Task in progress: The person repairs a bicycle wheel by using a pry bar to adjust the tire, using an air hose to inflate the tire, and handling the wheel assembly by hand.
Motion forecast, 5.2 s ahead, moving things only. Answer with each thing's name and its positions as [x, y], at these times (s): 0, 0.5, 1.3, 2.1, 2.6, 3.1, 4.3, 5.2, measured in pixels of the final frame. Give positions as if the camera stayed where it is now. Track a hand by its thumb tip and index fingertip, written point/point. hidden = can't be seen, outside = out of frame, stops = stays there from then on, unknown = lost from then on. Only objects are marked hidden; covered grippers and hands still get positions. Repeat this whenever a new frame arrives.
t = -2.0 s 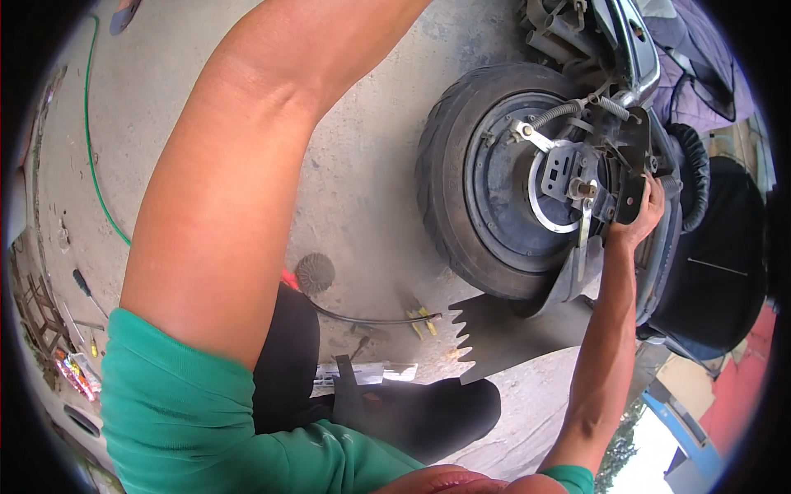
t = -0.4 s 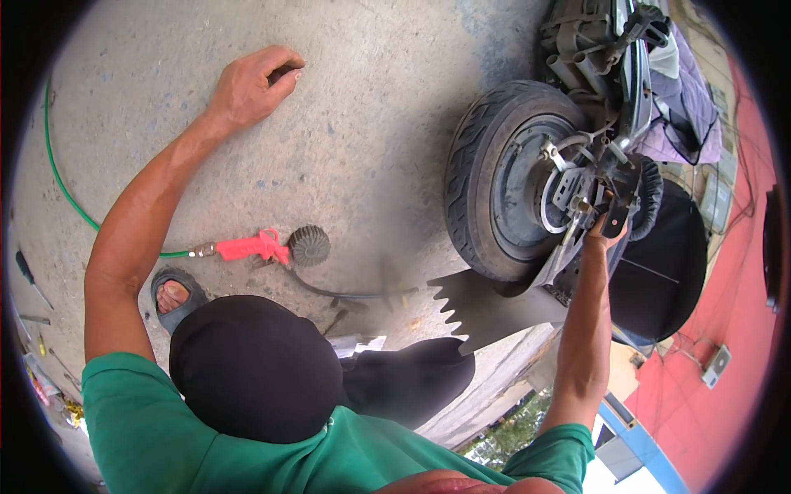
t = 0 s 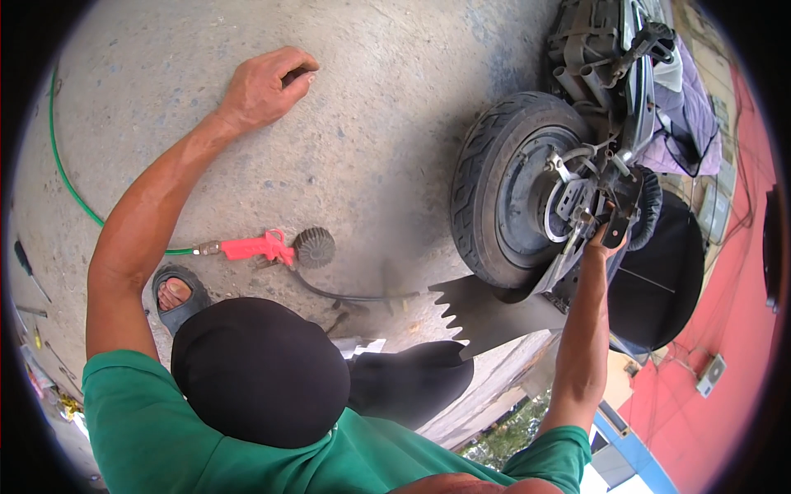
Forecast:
left hand: [308, 74]/[311, 67] [309, 74]/[313, 65] [308, 73]/[311, 67] [306, 74]/[308, 66] [307, 72]/[310, 64] [308, 73]/[311, 65] [168, 48]/[173, 35] unknown

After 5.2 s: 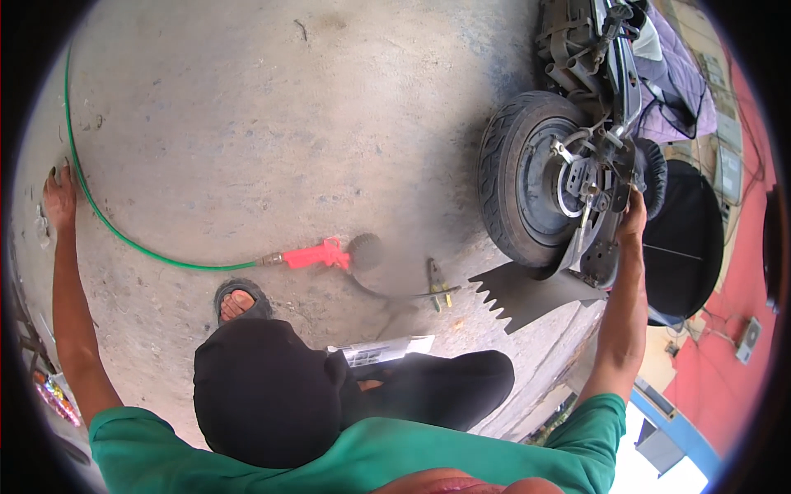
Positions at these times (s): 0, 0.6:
left hand: [56, 183]/[45, 180] [75, 185]/[60, 182]
right hand: [617, 178]/[608, 172] [704, 155]/[695, 162]

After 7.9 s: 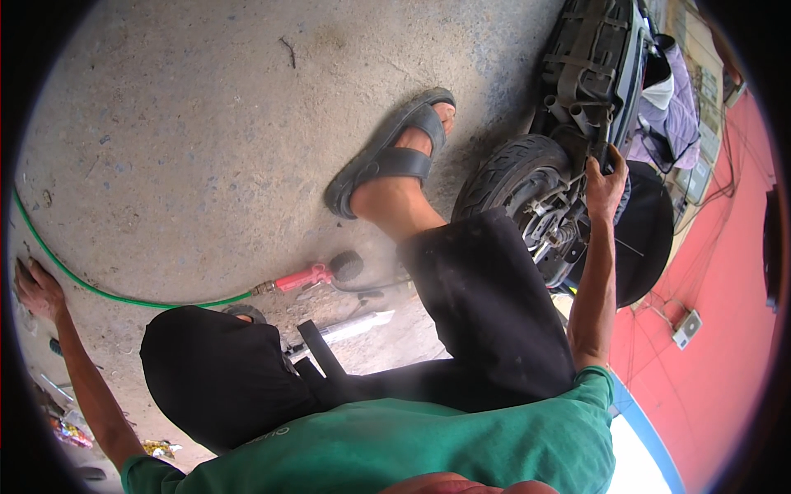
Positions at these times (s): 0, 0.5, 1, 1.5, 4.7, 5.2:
black pedal crank arm: [602, 146] [601, 146] [605, 147] [626, 117] [601, 119] [600, 117]
right hand: [594, 157]/[612, 146] [594, 158]/[612, 146] [600, 160]/[614, 147] [638, 100]/[634, 107] [598, 111]/[612, 124] [601, 111]/[612, 125]

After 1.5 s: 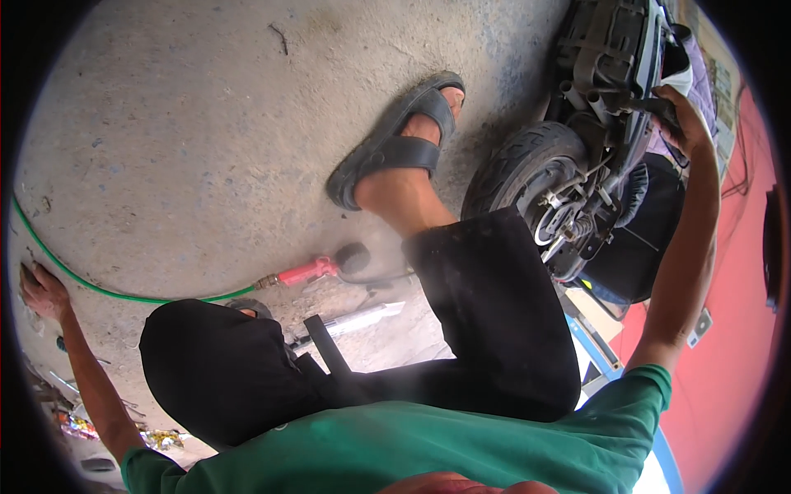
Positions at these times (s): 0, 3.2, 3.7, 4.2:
black pedal crank arm: [645, 106] [618, 107] [618, 105] [614, 116]
right hand: [657, 88]/[654, 96] [616, 98]/[630, 113] [618, 99]/[629, 114] [615, 109]/[627, 118]

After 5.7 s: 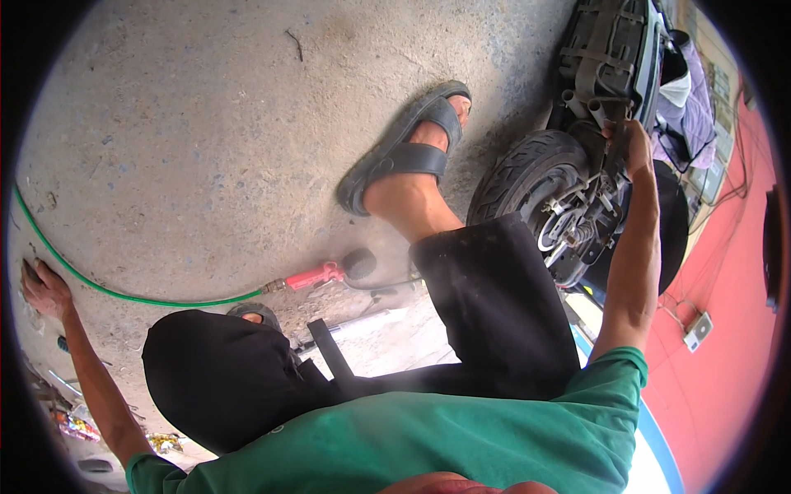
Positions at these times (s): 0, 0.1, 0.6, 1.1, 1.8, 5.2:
black pedal crank arm: [617, 142] [617, 141] [616, 144] [613, 153] [619, 150] [647, 96]
right hand: [626, 120]/[610, 120] [627, 119]/[610, 119] [624, 121]/[611, 120] [611, 134]/[608, 128] [625, 137]/[621, 141] [659, 82]/[650, 70]

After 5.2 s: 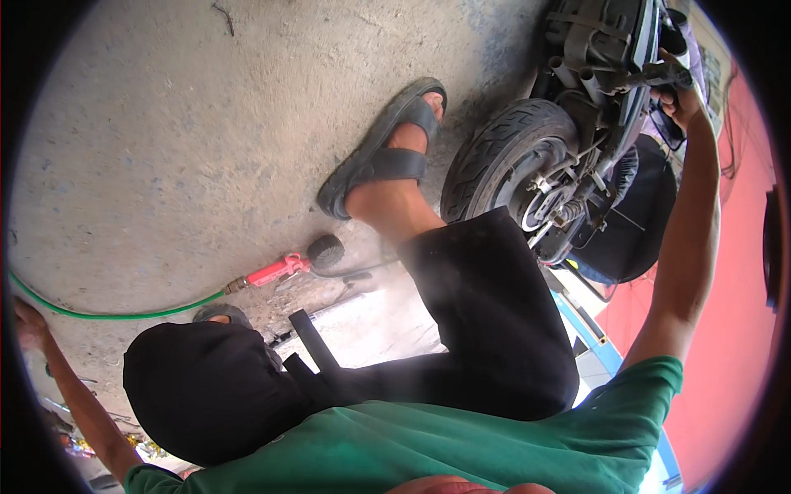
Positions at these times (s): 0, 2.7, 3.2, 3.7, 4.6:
black pedal crank arm: [651, 77] [650, 87] [651, 91] [651, 108] [626, 135]
right hand: [667, 63]/[656, 49] [670, 74]/[658, 79] [670, 85]/[655, 80] [668, 112]/[657, 92] [652, 127]/[638, 111]

